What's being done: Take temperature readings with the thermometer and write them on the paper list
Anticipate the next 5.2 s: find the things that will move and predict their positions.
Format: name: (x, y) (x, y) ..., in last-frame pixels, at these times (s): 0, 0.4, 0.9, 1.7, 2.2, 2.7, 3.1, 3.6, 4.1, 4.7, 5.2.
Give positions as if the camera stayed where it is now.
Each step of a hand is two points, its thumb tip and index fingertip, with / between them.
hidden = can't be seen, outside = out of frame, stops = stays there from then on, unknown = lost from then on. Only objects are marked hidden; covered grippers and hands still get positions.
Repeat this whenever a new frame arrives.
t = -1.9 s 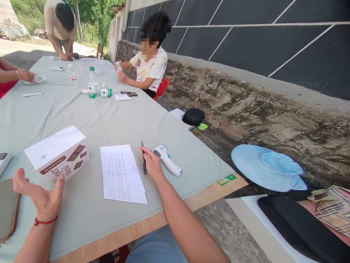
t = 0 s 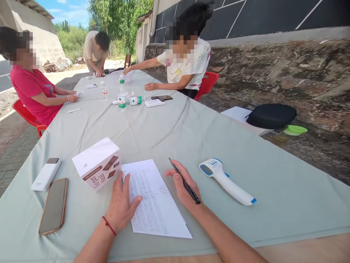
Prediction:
black pen: (185, 182) (186, 184) (186, 180) (172, 166) (173, 173) (166, 170) stops
left hand: (138, 196)/(129, 175) (138, 198)/(133, 179) (139, 198)/(136, 180) (144, 201)/(138, 182) stops
right hand: (173, 172)/(169, 163) (169, 173)/(165, 172) (164, 176)/(165, 176) (155, 169)/(156, 169) (157, 171)/(158, 173) (154, 173)/(155, 175) stops

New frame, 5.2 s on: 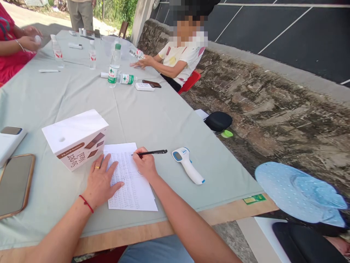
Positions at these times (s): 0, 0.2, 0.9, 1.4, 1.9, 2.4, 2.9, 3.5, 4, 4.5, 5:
black pen: (150, 153) (151, 153) (157, 161) (120, 170) (115, 182) stops
white and brown Super Meal box: (77, 140) (77, 140) (77, 140) (77, 140) (78, 144) (78, 149) (91, 146) (99, 136) (101, 133) stops
white and blue infrared thermometer: (188, 165) (188, 165) (188, 165) (188, 165) (188, 165) (184, 160) (150, 147) (113, 130) (112, 134) (112, 137) (117, 144)
left hand: (121, 182)/(117, 164) (120, 182)/(116, 163) (119, 181)/(116, 163) (83, 159)/(43, 154) unknown
right hand: (135, 155)/(136, 156) (136, 154)/(136, 156) (141, 149)/(139, 147) (133, 157)/(126, 156) (133, 158)/(131, 153) (174, 162)/(182, 159) (144, 147)/(143, 144) (113, 138)/(117, 144) (112, 143)/(114, 151) (110, 144)/(110, 154) (113, 150)/(112, 159)

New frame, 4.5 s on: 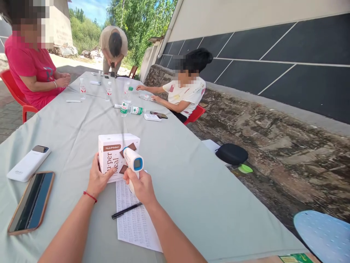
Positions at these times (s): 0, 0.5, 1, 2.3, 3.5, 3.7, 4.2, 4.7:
white and brown Super Meal box: (118, 156) (120, 157) (120, 157) (123, 160) (110, 152) (98, 146) (94, 142) (94, 141)
white and blue infrared thermometer: (133, 164) (135, 170) (135, 169) (136, 175) (141, 167) (157, 168) (172, 182) (176, 179)
left hand: (115, 168)/(103, 152) (117, 171)/(105, 152) (117, 171)/(106, 153) (120, 176)/(106, 157) (109, 166)/(93, 151) (100, 161)/(81, 148) (99, 160)/(84, 146) (99, 160)/(85, 147)
right hand: (128, 168)/(126, 178) (129, 174)/(126, 183) (130, 173)/(127, 184) (130, 177)/(128, 186) (135, 171)/(132, 177) (151, 173)/(150, 177) (163, 181)/(165, 185) (168, 181)/(169, 185)

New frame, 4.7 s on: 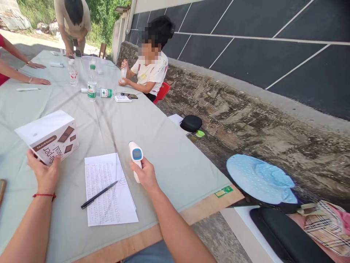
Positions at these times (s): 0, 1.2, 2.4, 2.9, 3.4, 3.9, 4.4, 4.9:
black pen: (100, 194) (103, 192) (127, 166) (124, 166) (124, 166) (122, 166) (120, 166) (119, 167)
white and blue infrared thermometer: (136, 159) (143, 172) stops
left hand: (60, 158)/(39, 147) (97, 174)/(103, 168) (112, 188)/(113, 179) stops
right hand: (131, 162)/(133, 165) (113, 184)/(114, 190) (117, 168)/(118, 169) stops

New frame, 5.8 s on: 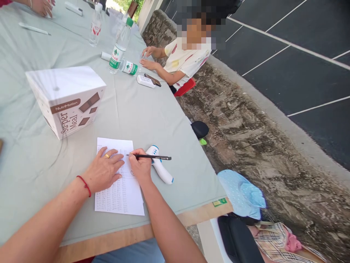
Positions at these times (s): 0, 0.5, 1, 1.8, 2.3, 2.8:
black pen: (149, 156) (149, 157) (156, 172) (91, 251) stops
white and brown Super Meal box: (68, 101) (68, 101) (68, 101) (62, 104) (77, 123) (78, 129)
white and blue infrared thermometer: (160, 166) (160, 166) (160, 166) (155, 164) (151, 161) (151, 160)
left hand: (120, 174)/(122, 167) (119, 174)/(122, 167) (120, 173)/(122, 165) (60, 128)/(35, 111) (63, 144)/(56, 123) (69, 153)/(53, 125)
right hand: (132, 155)/(131, 156) (132, 154)/(131, 156) (135, 151)/(133, 149) (151, 171)/(149, 162) (151, 170)/(152, 163) (148, 168)/(152, 160)

